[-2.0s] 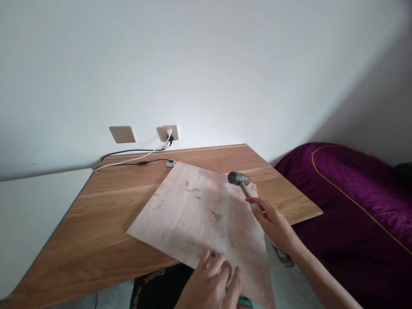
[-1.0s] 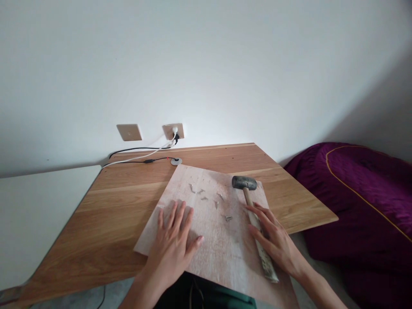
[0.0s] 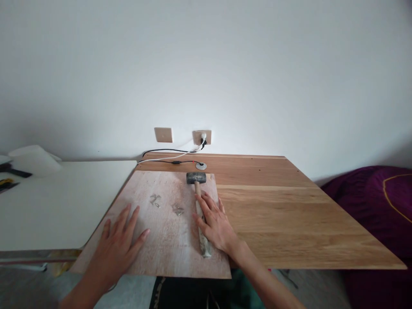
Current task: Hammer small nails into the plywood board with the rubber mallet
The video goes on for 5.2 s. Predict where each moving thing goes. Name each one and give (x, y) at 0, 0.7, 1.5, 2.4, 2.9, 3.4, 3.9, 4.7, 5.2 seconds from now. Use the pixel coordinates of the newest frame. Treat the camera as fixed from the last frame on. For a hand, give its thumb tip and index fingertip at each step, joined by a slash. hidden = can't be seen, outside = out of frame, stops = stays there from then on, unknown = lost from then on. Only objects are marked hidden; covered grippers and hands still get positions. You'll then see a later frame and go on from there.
plywood board: (164, 218) (144, 213) (153, 213) (237, 235) stops
rubber mallet: (200, 210) (177, 204) (184, 205) (275, 217) (276, 219) (276, 219) (276, 220) (277, 221) (283, 219)
small metal nail: hidden hidden hidden hidden hidden hidden (205, 198) (199, 187) (201, 188)
left hand: (142, 234)/(143, 217) (123, 224)/(127, 220) (106, 203)/(102, 202) (188, 217)/(185, 213) (215, 218)/(226, 216) (210, 223)/(216, 228) (203, 198)/(207, 201) (199, 188)/(201, 190) (202, 190)/(202, 191)
right hand: (195, 215)/(195, 197) (197, 195)/(194, 206) (190, 210)/(190, 207) (281, 217)/(275, 216) (263, 208)/(268, 209) (258, 198)/(262, 203) (252, 195)/(259, 199) (256, 196)/(259, 199) (259, 195)/(265, 204)

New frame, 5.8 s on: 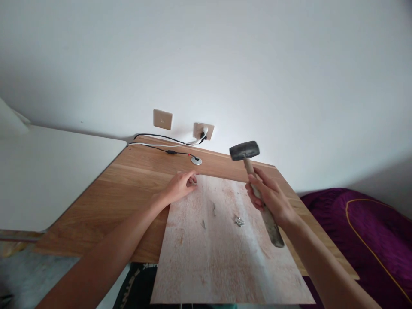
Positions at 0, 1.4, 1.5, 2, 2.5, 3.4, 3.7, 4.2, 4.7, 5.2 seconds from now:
rubber mallet: (259, 191) (257, 215) (258, 215) (257, 215) (258, 216) (255, 202) (238, 204) (258, 215) stops
left hand: (195, 186)/(199, 178) (217, 217)/(212, 224) (216, 213)/(213, 218) (204, 184)/(206, 185) (204, 185)/(205, 186) (202, 186)/(209, 175) (203, 186)/(208, 170) (217, 200)/(212, 199) (213, 210)/(219, 217) (210, 184)/(213, 185)
right hand: (248, 176)/(243, 169) (247, 205)/(243, 196) (247, 204)/(243, 196) (247, 205)/(243, 196) (244, 204)/(243, 206) (236, 185)/(239, 191) (219, 188)/(218, 192) (242, 194)/(239, 194) stops

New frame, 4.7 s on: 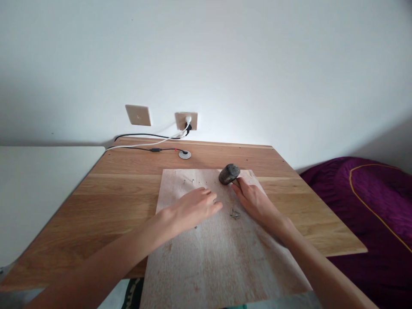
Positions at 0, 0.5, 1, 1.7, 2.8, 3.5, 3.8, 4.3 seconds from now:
rubber mallet: (252, 205) (252, 205) (253, 205) (237, 200) (255, 205) stops
small metal nail: (196, 227) (196, 227) (196, 227) (196, 227) (196, 227) (205, 175) (206, 177) (205, 178)
left hand: (205, 207)/(211, 213) (198, 179)/(201, 180) (199, 182)/(201, 182) (199, 183)/(203, 166) (195, 185)/(207, 180) (204, 178)/(208, 178) stops
right hand: (234, 185)/(232, 187) (234, 185)/(233, 188) (234, 185)/(233, 188) (215, 184)/(215, 188) (239, 185)/(235, 185) stops

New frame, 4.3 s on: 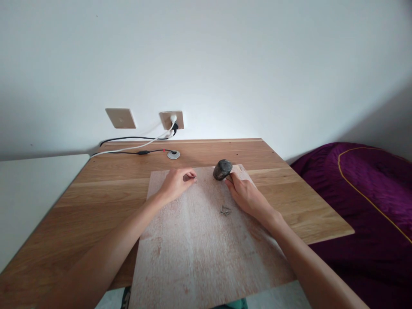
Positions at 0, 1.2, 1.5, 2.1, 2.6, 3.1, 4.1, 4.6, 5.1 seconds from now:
plywood board: (207, 228) (207, 228) (207, 228) (207, 228) (187, 241) stops
rubber mallet: (246, 200) (233, 201) (231, 201) (253, 202) (246, 207) (238, 213) stops
small metal nail: (194, 178) (195, 180) (193, 180) (177, 187) stops
small metal nail: hidden hidden hidden hidden hidden hidden (192, 191) (190, 182) (189, 182)
left hand: (195, 180)/(196, 180) (194, 182)/(199, 168) (194, 181)/(199, 168) (195, 184)/(195, 175) (184, 198)/(190, 196) (192, 223)/(205, 224) (186, 195)/(194, 198) (185, 185)/(193, 183) (187, 185)/(191, 185)
right hand: (227, 181)/(226, 183) (211, 183)/(211, 186) (211, 184)/(211, 186) (233, 181)/(229, 179) unknown

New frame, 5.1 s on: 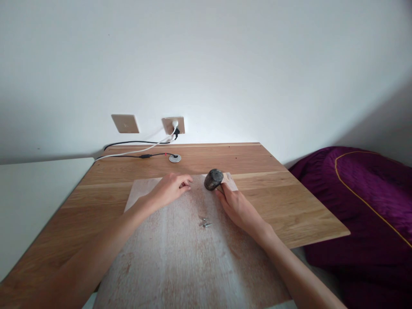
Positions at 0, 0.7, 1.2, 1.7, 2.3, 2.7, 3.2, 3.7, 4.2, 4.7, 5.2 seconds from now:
rubber mallet: (237, 213) (238, 214) (236, 211) (226, 210) (238, 211) (246, 215) stops
small metal nail: hidden hidden hidden hidden hidden hidden (203, 220) (198, 187) (196, 184) (197, 186) (199, 186)
left hand: (188, 188)/(193, 187) (192, 189)/(189, 190) (187, 188)/(195, 176) (186, 189)/(193, 175) (187, 188)/(194, 173) (204, 223)/(206, 227) (204, 221)/(205, 225) (195, 187)/(198, 189) (193, 185)/(195, 190) (194, 186)/(196, 190) (197, 187)/(201, 187)
right hand: (218, 191)/(215, 192) (218, 192)/(215, 193) (213, 189)/(212, 192) (202, 191)/(202, 193) (217, 192)/(215, 192) (227, 192)/(224, 193) stops

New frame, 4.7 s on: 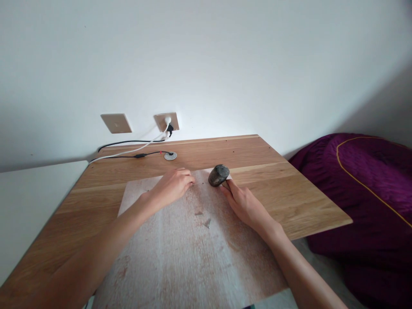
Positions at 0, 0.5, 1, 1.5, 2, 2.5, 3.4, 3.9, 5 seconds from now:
rubber mallet: (243, 209) (244, 210) (230, 207) (230, 206) (228, 207) (254, 215) (253, 214) (253, 214) (246, 204)
left hand: (190, 183)/(193, 187) (193, 184)/(197, 184) (190, 185)/(197, 174) (190, 185)/(198, 176) (189, 184)/(198, 173) (198, 211)/(206, 206) (199, 181)/(204, 180) (201, 182)/(204, 181) (199, 183)/(205, 174)
right hand: (224, 188)/(222, 190) (224, 187)/(222, 187) (208, 188)/(207, 190) (207, 187)/(206, 189) (207, 187)/(206, 190) (235, 188)/(234, 195) (234, 189)/(232, 193) (233, 190)/(232, 195) (223, 183)/(222, 187)

